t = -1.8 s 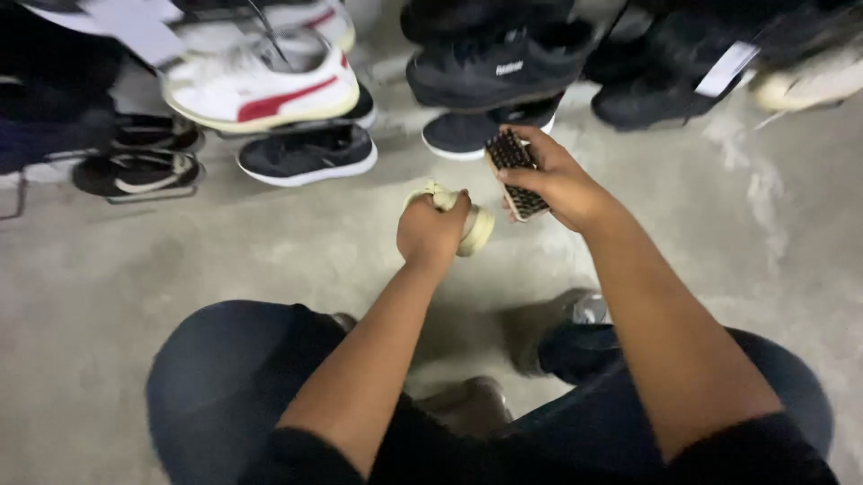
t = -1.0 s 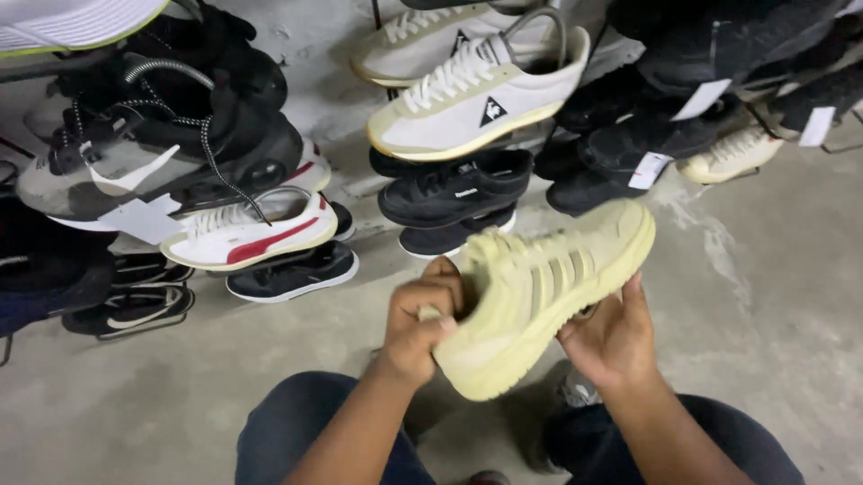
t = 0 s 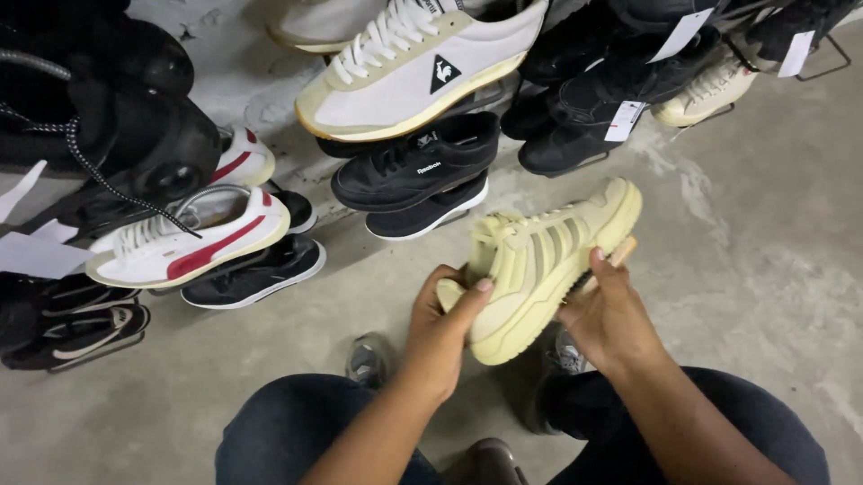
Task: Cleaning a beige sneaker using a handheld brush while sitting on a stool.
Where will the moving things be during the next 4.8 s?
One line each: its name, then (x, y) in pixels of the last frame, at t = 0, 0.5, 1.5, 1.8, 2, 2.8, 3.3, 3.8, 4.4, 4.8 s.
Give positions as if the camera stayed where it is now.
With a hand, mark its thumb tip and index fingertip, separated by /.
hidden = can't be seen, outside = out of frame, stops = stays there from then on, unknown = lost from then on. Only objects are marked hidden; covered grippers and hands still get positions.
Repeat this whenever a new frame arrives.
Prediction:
beige sneaker: (546, 267) (467, 255) (493, 263) (496, 267) (495, 269) (504, 265) (493, 265) (492, 263) (496, 265) (502, 269)
wooden shoe brush with black bristles: (603, 268) (579, 239) (529, 279) (538, 276) (541, 276) (526, 298) (544, 271) (518, 304) (532, 287) (533, 295)
left hand: (486, 286)/(471, 295) (420, 263)/(417, 276) (473, 276)/(470, 291) (467, 279)/(469, 296) (462, 283)/(472, 289) (476, 299)/(470, 304) (456, 293)/(458, 291) (451, 291)/(453, 285) (463, 300)/(463, 289) (471, 304)/(468, 300)
right hand: (595, 249)/(572, 228) (566, 269)/(600, 224) (522, 303)/(532, 250) (523, 314)/(533, 259) (517, 311)/(536, 263) (503, 349)/(507, 300) (521, 296)/(535, 252) (494, 355)/(502, 308) (501, 333)/(518, 285) (499, 345)/(518, 290)

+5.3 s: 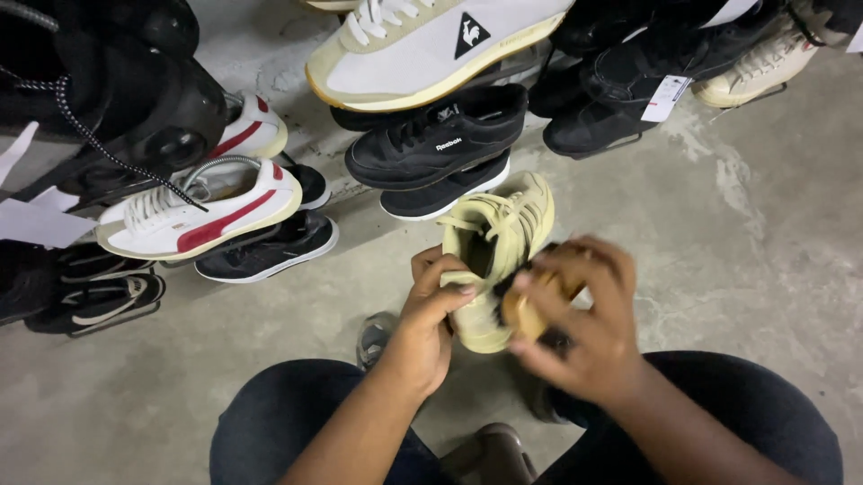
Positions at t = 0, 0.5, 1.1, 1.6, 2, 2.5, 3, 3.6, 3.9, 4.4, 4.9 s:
beige sneaker: (499, 253) (494, 267) (512, 257) (511, 254) (528, 260) (529, 266) (522, 264) (519, 276) stops
wooden shoe brush with black bristles: (543, 290) (553, 273) (560, 269) (541, 299) (573, 287) (585, 274) (585, 266) (581, 263) (589, 253) (555, 287) (580, 266)
left hand: (469, 293)/(467, 279) (472, 279)/(478, 290) (473, 284)/(462, 298) (454, 299)/(444, 301) (465, 322)/(449, 320) (483, 334)/(459, 328) (468, 323)/(448, 321) (451, 304)/(444, 308) (450, 302)/(443, 306) (459, 309)/(483, 286) (468, 316)/(455, 318)
right hand: (506, 335)/(519, 279) (519, 302)/(538, 246) (529, 297)/(548, 246) (498, 346)/(511, 298) (529, 331)/(551, 282) (547, 311)/(561, 265) (557, 296)/(571, 245) (542, 298)/(561, 257) (547, 283)/(568, 244) (506, 332)/(531, 293) (542, 296)/(557, 254)

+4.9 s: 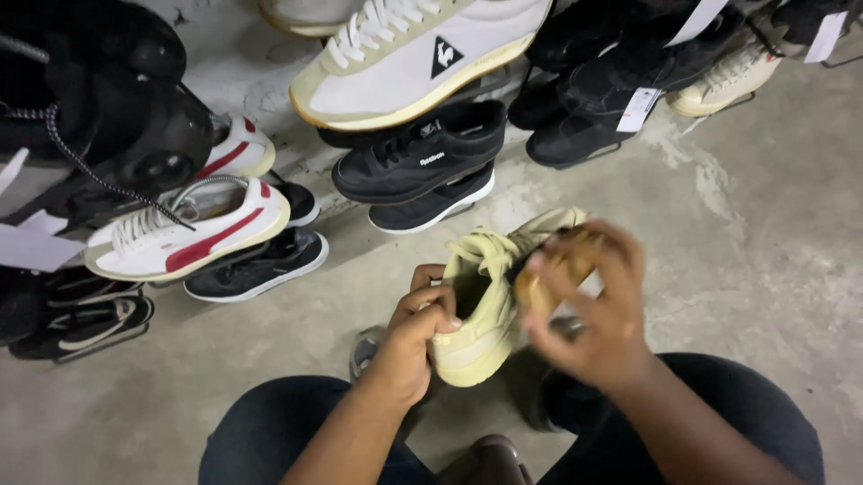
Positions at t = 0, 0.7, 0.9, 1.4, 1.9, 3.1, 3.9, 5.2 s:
beige sneaker: (499, 286) (536, 279) (549, 282) (552, 277) (555, 301) (488, 280) (478, 310) (494, 321)
wooden shoe brush with black bristles: (556, 272) (684, 211) (682, 208) (673, 226) (637, 262) (518, 295) (503, 310) (534, 278)
left hand: (451, 325)/(439, 328) (414, 309)/(425, 316) (441, 318)/(451, 309) (455, 325)/(477, 296) (530, 329)/(530, 300) (438, 287)/(453, 287) (448, 285)/(458, 319) (473, 300)/(456, 332)
right hand: (521, 302)/(532, 261) (718, 201)/(648, 178) (700, 197)/(649, 180) (668, 206)/(616, 196) (621, 230)/(609, 243) (483, 342)/(493, 287) (486, 376)/(470, 325) (502, 318)/(506, 274)

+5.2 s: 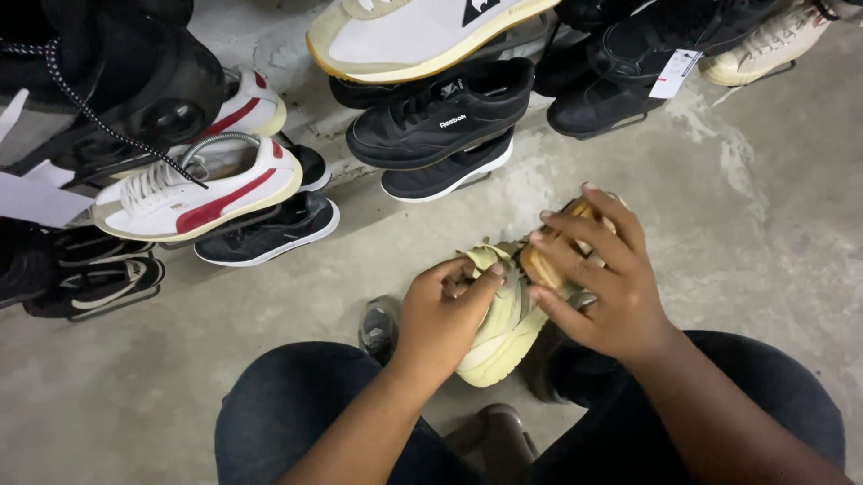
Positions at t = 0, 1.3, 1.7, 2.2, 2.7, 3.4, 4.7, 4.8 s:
beige sneaker: (519, 290) (513, 258) (515, 255) (510, 254) (511, 249) (509, 253) (528, 273) (529, 268)
wooden shoe brush with black bristles: (566, 245) (575, 231) (588, 227) (575, 237) (560, 245) (569, 239) (590, 230) (563, 255)
left hand: (498, 268)/(479, 300) (478, 253)/(460, 269) (476, 251)/(456, 265) (492, 261)/(488, 253) (485, 252)/(482, 246) (485, 254)/(484, 245) (503, 280)/(472, 321) (491, 271)/(471, 315)
right hand: (529, 287)/(536, 241) (539, 259)/(563, 194) (546, 249)/(574, 199) (531, 274)/(543, 234) (523, 298)/(529, 252) (528, 285)/(537, 246) (545, 264)/(545, 229) (527, 303)/(521, 263)

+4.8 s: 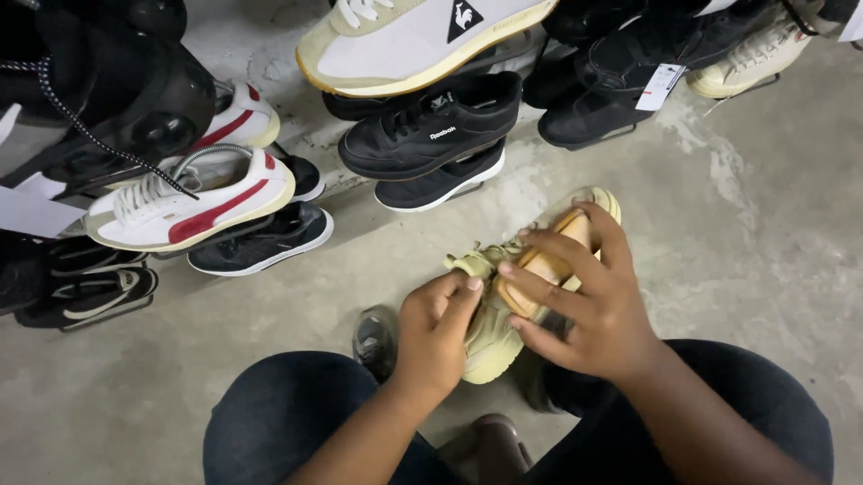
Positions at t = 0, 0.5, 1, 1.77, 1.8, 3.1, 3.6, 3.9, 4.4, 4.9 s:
beige sneaker: (512, 276) (558, 274) (560, 274) (498, 255) (497, 254) (496, 256) (496, 243) (497, 239) (490, 247) (487, 253)
wooden shoe brush with black bristles: (545, 263) (697, 188) (641, 208) (552, 239) (550, 238) (560, 234) (540, 250) stops
left hand: (475, 280)/(456, 323) (481, 293)/(499, 299) (499, 289)/(489, 300) (465, 279)/(467, 286) (465, 279)/(468, 282) (465, 280)/(476, 277) (454, 284)/(459, 271) (457, 280)/(453, 282) (448, 273)/(449, 257) (451, 268)/(451, 263)
right hand: (511, 311)/(504, 272) (763, 171)/(667, 180) (675, 204)/(644, 232) (511, 278)/(543, 207) (513, 279)/(536, 209) (521, 267)/(528, 227) (512, 293)/(510, 254) (498, 304)/(505, 260) (501, 296)/(503, 264) (507, 286)/(511, 257)

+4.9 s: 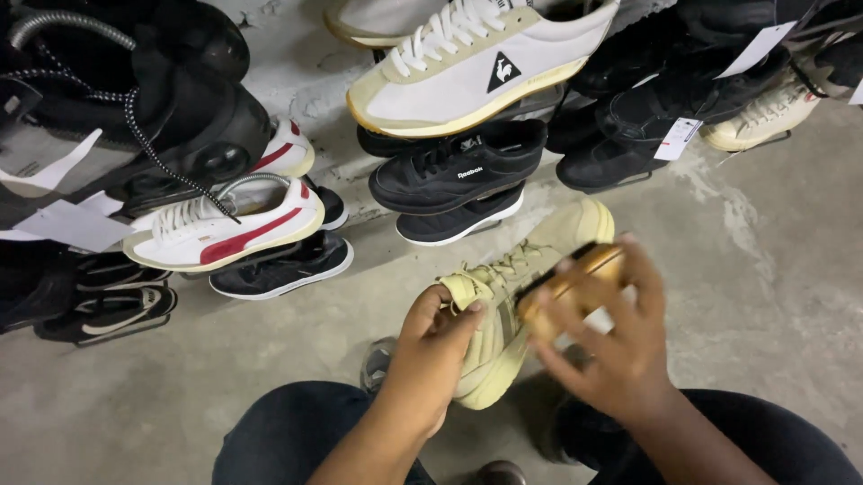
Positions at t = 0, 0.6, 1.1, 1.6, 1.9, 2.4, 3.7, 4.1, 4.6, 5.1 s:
beige sneaker: (515, 290) (514, 291) (519, 289) (516, 283) (518, 280) (507, 259) (496, 282) (494, 282) (499, 270) (502, 278)
wooden shoe brush with black bristles: (572, 288) (565, 292) (545, 296) (557, 291) (545, 294) (501, 353) (515, 341) (554, 305) (538, 321) (589, 283)
left hand: (479, 302)/(478, 298) (483, 310)/(483, 292) (481, 312)/(485, 308) (474, 311)/(463, 326) (472, 307)/(467, 324) (434, 292)/(460, 276) (433, 292)/(433, 302) (441, 292)/(440, 282) (473, 300)/(457, 295) (476, 302)/(459, 291)
right hand: (537, 324)/(544, 295) (524, 335)/(535, 291) (539, 318)/(546, 273) (548, 313)/(565, 256) (538, 319)/(561, 260) (499, 385)/(492, 336) (508, 355)/(507, 330) (546, 320)/(556, 276) (535, 341)/(532, 304) (573, 298)/(606, 247)

